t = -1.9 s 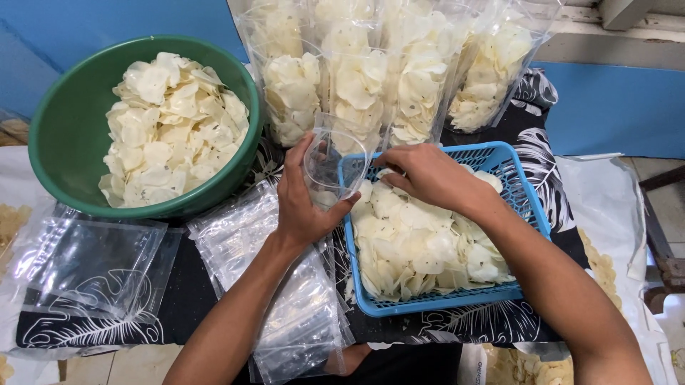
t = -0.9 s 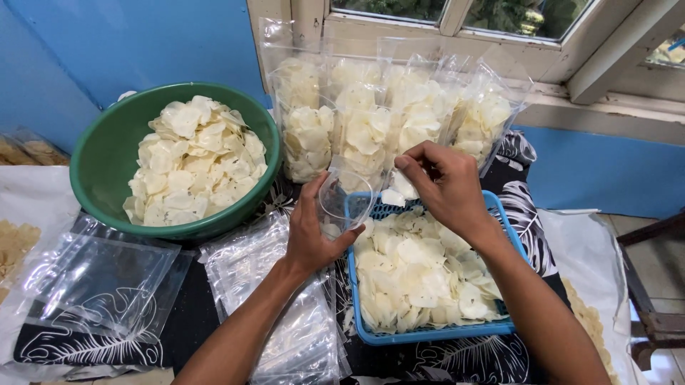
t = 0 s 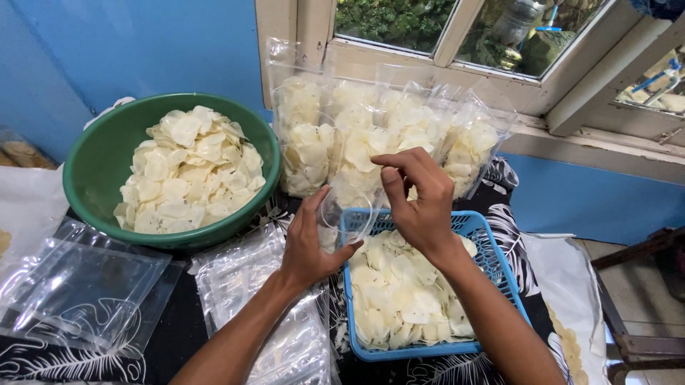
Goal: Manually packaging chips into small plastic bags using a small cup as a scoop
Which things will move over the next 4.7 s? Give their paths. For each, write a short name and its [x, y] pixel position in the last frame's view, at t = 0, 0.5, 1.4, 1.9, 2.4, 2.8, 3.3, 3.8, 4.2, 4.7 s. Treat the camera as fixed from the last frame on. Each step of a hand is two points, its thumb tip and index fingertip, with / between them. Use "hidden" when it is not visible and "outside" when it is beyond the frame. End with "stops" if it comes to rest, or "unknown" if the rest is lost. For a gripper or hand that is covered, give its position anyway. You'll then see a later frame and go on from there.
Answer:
pinch of pale chips: hidden hidden [386, 217] [397, 192] [358, 200] hidden hidden hidden hidden hidden
right hand: [385, 163]/[370, 163] [373, 259]/[373, 250] [385, 211]/[381, 200] [411, 182]/[393, 170] [364, 187]/[358, 180] [366, 159]/[366, 175] [370, 156]/[347, 166] [411, 169]/[400, 185] [368, 250]/[388, 257] [379, 209]/[380, 202]

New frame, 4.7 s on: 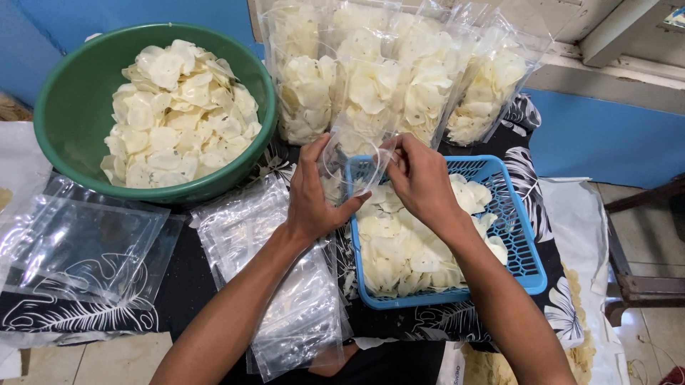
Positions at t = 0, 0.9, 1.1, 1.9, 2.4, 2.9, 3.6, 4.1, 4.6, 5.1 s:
open clear plastic pouch: [350, 168] [350, 170] [351, 171] [341, 178] [322, 252] [312, 222] [269, 183] [316, 185] [323, 188] [320, 192]
stack of empty clear pouches: [274, 272] [274, 272] [274, 272] [274, 272] [274, 272] [256, 300] [260, 277] [261, 261] stops
pinch of speckled pale chips: hidden [393, 136] [380, 145] hidden hidden hidden hidden hidden hidden hidden
left hand: [373, 192]/[329, 136] [373, 193]/[332, 137] [374, 194]/[333, 137] [370, 209]/[318, 142] [355, 271]/[319, 228] [352, 253]/[294, 190] [325, 222]/[238, 137] [350, 216]/[315, 159] [352, 230]/[304, 154] [352, 232]/[305, 160]
right hand: [385, 158]/[386, 150] [406, 145]/[407, 142] [395, 144]/[389, 151] [380, 213]/[374, 170] [385, 291]/[384, 279] [287, 353]/[301, 311] [263, 287]/[283, 239] [403, 181]/[406, 176] [366, 203]/[361, 187] [374, 188]/[379, 186]

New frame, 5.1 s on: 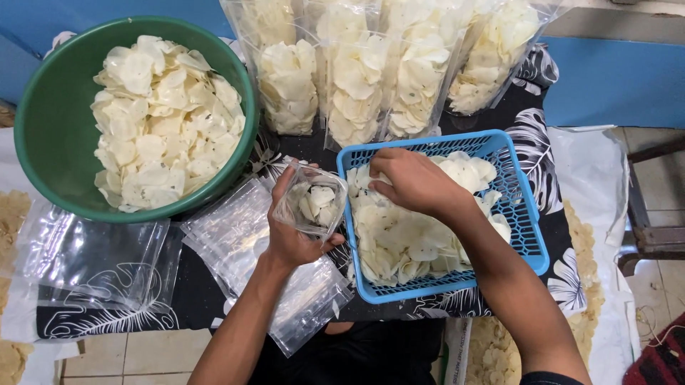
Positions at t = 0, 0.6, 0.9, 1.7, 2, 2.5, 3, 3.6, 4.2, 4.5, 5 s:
open clear plastic pouch: [314, 201] [327, 194] stops
pinch of pale chips: hidden hidden hidden [366, 160] [341, 185] hidden hidden hidden hidden hidden hidden
right hand: [374, 182]/[380, 178] [379, 184]/[378, 170] [378, 184]/[377, 176] [383, 165]/[385, 152] [348, 179]/[336, 175] [395, 159]/[394, 153] [387, 187]/[385, 180] [378, 195]/[374, 185] [361, 196]/[365, 189] [359, 201]/[361, 192] [409, 130]/[423, 132]

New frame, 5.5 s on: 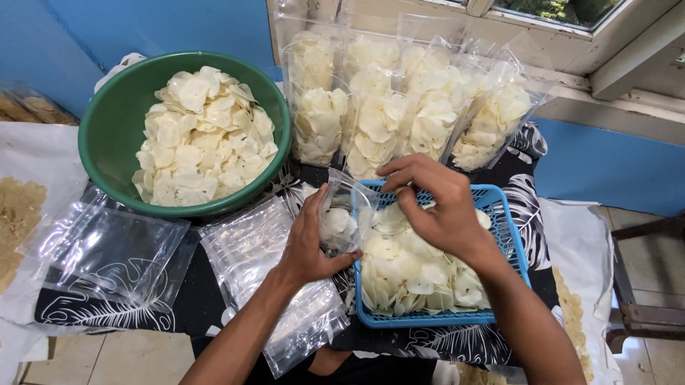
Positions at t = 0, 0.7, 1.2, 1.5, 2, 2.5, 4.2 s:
right hand: [402, 181]/[385, 191] [405, 205]/[406, 205] [387, 221]/[377, 207] [388, 203]/[394, 202] [360, 204]/[366, 197] [376, 252]/[372, 249] [353, 373]/[352, 368]

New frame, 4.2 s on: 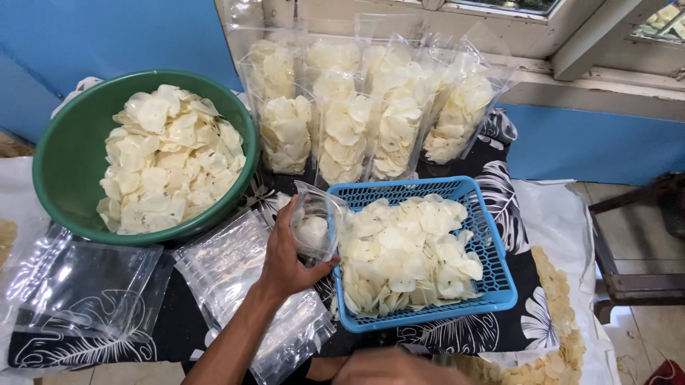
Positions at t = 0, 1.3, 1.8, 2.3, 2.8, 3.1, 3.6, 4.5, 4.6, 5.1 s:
pale chip: hidden hidden hidden hidden hidden hidden hidden hidden [366, 219] [375, 196]
right hand: [337, 383]/[337, 377] [373, 217]/[371, 211] [358, 218]/[355, 216] [359, 184]/[357, 178] [322, 213]/[316, 191] [323, 233]/[316, 203] [373, 218]/[380, 210] [385, 215]/[381, 206] [381, 224]/[380, 216] [385, 193]/[380, 189]

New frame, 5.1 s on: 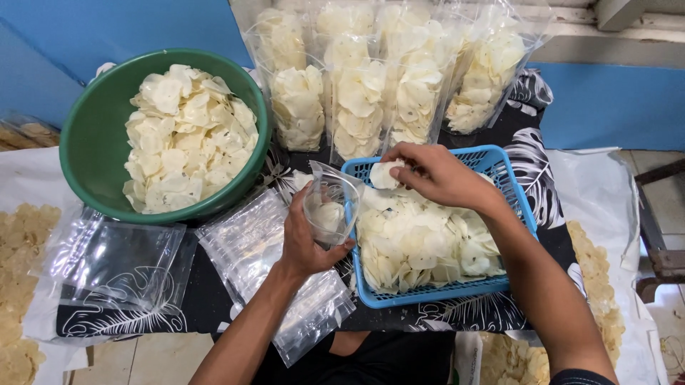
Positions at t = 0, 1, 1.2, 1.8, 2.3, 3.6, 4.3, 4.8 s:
pale chip: hidden hidden hidden [391, 182] [386, 150] hidden hidden hidden
pale chip: hidden hidden hidden hidden hidden [388, 188] [369, 170] hidden
right hand: [396, 171]/[391, 167] [367, 156]/[358, 152] [403, 167]/[414, 171] [406, 181]/[415, 180] [394, 155]/[393, 149] [403, 184]/[402, 181] [378, 169]/[380, 159] [369, 156]/[371, 157]

